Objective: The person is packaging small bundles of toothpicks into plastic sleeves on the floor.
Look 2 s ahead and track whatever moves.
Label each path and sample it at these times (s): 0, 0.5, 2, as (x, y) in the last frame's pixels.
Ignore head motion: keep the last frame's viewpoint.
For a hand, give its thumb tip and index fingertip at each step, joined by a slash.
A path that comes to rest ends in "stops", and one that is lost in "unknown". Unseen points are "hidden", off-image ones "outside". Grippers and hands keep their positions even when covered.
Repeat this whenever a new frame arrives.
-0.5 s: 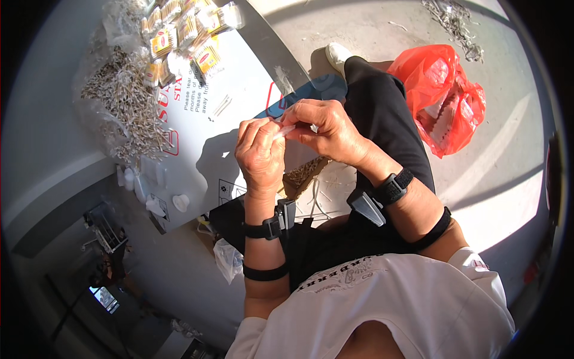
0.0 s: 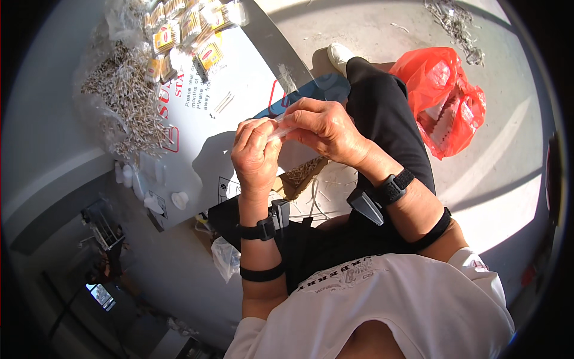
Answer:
left hand: (277, 138)/(273, 124) (277, 136)/(271, 122) (285, 138)/(282, 140)
right hand: (294, 138)/(284, 124) (289, 134)/(282, 121) (295, 133)/(299, 126)

